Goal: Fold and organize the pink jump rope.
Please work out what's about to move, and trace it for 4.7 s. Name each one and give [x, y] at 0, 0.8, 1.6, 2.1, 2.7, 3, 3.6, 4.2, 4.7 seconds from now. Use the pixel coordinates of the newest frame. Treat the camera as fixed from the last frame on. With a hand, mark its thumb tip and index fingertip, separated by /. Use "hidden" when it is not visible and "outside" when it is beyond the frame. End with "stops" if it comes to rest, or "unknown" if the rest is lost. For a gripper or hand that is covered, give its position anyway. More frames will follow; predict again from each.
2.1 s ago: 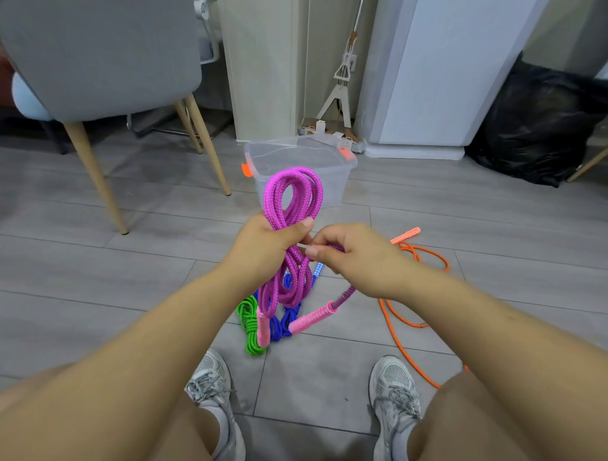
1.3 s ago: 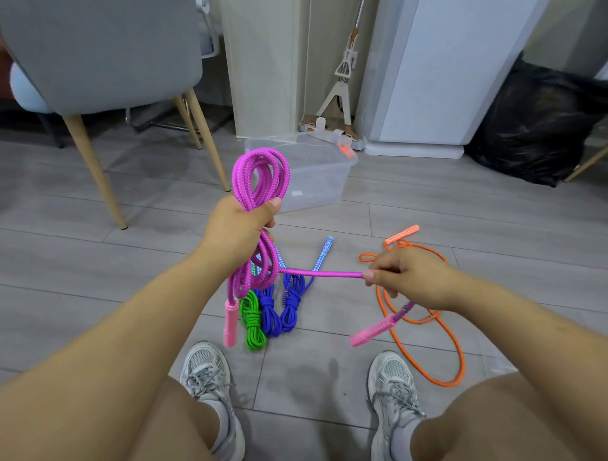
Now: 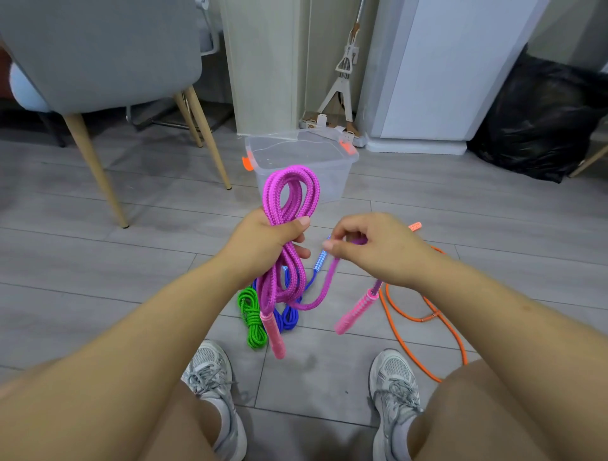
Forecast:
pink jump rope: [287, 236] [284, 216] [288, 239] [308, 243] [296, 225] [290, 219] [285, 223] [316, 264] [308, 229]
left hand: [307, 218]/[304, 230] [303, 198]/[305, 216] [310, 258]/[289, 248] [318, 260]/[318, 208] [309, 234]/[310, 214] [315, 230]/[311, 223] [326, 215]/[300, 211] [323, 280]/[315, 265] [328, 235]/[324, 200]
right hand: [319, 240]/[330, 248] [348, 264]/[371, 270] [363, 198]/[348, 195] [339, 230]/[337, 228] [329, 236]/[323, 237] [336, 222]/[331, 225] [328, 253]/[319, 257] [309, 240]/[314, 226] [325, 224]/[322, 228]

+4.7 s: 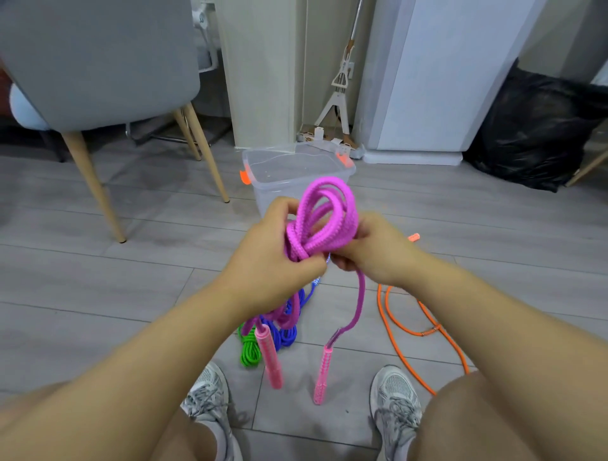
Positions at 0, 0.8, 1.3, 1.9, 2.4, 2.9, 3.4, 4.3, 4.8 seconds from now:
pink jump rope: [302, 249] [276, 256] [314, 295] [283, 235] [287, 262] [308, 288] [272, 235] [307, 285] [284, 241]
left hand: [323, 256]/[317, 220] [307, 234]/[277, 257] [328, 312]/[310, 306] [299, 235]/[298, 230] [305, 266]/[289, 269] [315, 306]/[307, 295] [298, 228]/[287, 228] [326, 307]/[309, 298] [312, 236]/[309, 226]
right hand: [320, 243]/[317, 248] [319, 271]/[321, 286] [309, 249]/[316, 243] [311, 272]/[321, 294] [318, 270]/[315, 281] [312, 254]/[317, 249] [312, 273]/[315, 284] [315, 247]/[320, 250] [317, 257]/[312, 274]

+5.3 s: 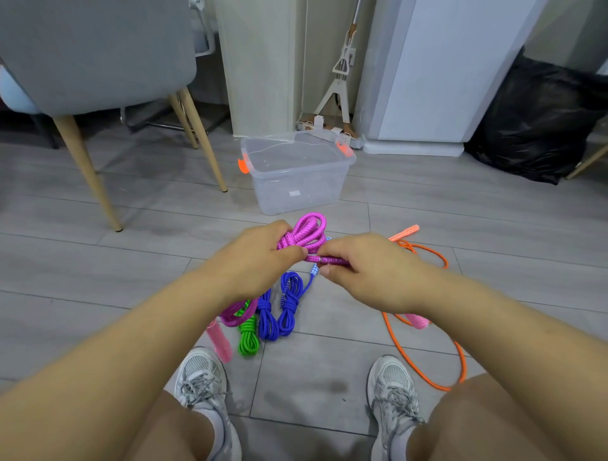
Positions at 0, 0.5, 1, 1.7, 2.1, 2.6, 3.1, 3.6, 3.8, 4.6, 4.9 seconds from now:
pink jump rope: [287, 247] [295, 254] [300, 244] [304, 245] [309, 234] [309, 222] [302, 210] [296, 200] [310, 204] [300, 199] [301, 200]
left hand: [306, 244]/[293, 249] [304, 254]/[315, 228] [316, 241]/[309, 207] [311, 284]/[325, 204] [314, 262]/[324, 220] [314, 239]/[318, 210] [305, 229]/[304, 219] [299, 222]/[297, 217] [313, 228]/[314, 221] [308, 205]/[307, 220] [312, 207]/[309, 217]
right hand: [318, 263]/[310, 263] [314, 269]/[319, 262] [295, 294]/[297, 239] [310, 282]/[309, 254] [313, 272]/[312, 246] [353, 233]/[365, 248] [390, 223]/[358, 208] [392, 229]/[368, 208] [383, 210]/[383, 191] [368, 190]/[400, 166] [344, 214]/[386, 187]

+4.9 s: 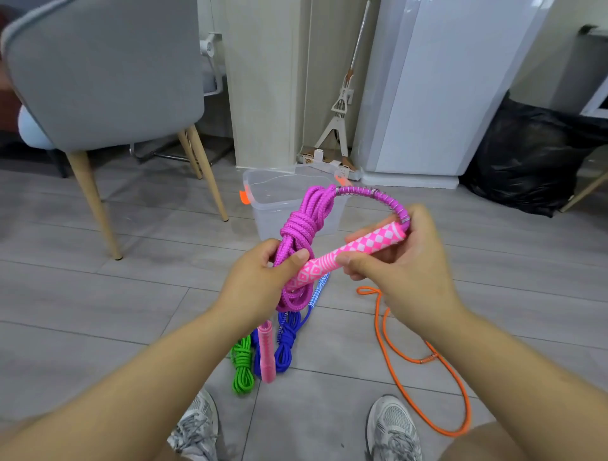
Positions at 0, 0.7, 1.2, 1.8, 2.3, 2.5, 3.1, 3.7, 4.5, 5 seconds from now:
pink jump rope: [297, 240] [298, 242] [323, 270] [351, 287] [351, 303] [346, 310] [342, 311] [352, 297] [333, 250] [337, 304]
left hand: [308, 247]/[305, 256] [299, 262]/[294, 265] [319, 293]/[305, 288] [271, 301]/[268, 294] [254, 312]/[258, 306] [284, 313]/[282, 297] [276, 316]/[280, 319] [262, 306]/[268, 312] [302, 301]/[287, 291] [289, 325]/[258, 321]
right hand: [338, 256]/[377, 232] [353, 237]/[357, 227] [331, 249]/[331, 246] [373, 279]/[370, 266] [376, 296]/[359, 274] [373, 305]/[364, 299] [372, 309]/[363, 295] [387, 296]/[380, 291] [365, 248]/[359, 241] [372, 313]/[372, 306]

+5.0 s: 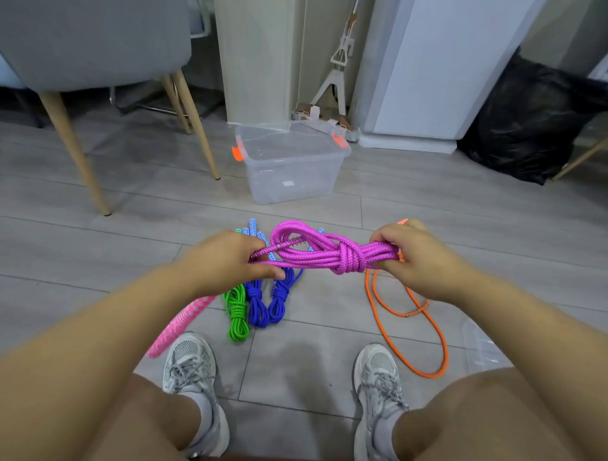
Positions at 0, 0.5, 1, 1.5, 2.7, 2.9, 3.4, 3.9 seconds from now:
pink jump rope: [333, 253] [346, 249] [342, 251] [348, 245] [365, 189] [364, 188] [331, 277] [290, 278]
bundled blue jump rope: [280, 290] [280, 290] [280, 290] [280, 290] [280, 290] [280, 290] [282, 278] [266, 272]
left hand: [285, 272]/[254, 269] [288, 262]/[251, 266] [284, 267]/[253, 272] [286, 256]/[250, 265] [271, 260]/[268, 259] [269, 269]/[265, 268] [274, 299]/[285, 288] [268, 287]/[277, 283]
right hand: [366, 261]/[367, 255] [379, 261]/[382, 253] [380, 258]/[380, 249] [396, 243]/[391, 242] [370, 168]/[376, 172] [365, 186]/[371, 184] [331, 308]/[332, 289] [297, 293]/[292, 297]

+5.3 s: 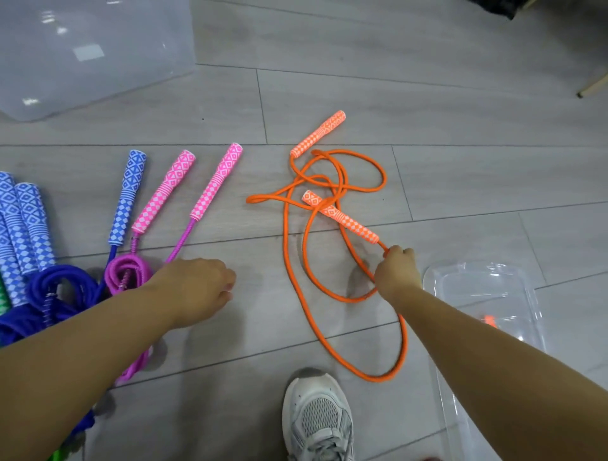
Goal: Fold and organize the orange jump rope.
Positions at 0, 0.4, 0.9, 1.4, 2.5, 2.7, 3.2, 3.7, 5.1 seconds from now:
orange jump rope: [337, 233] [343, 231] [348, 289] [357, 421] outside outside outside outside outside
left hand: [238, 284]/[234, 282] [241, 293]/[236, 285] [294, 400]/[293, 305] unknown
right hand: [390, 266]/[389, 255] [427, 206]/[410, 201] [383, 391]/[373, 351] unknown

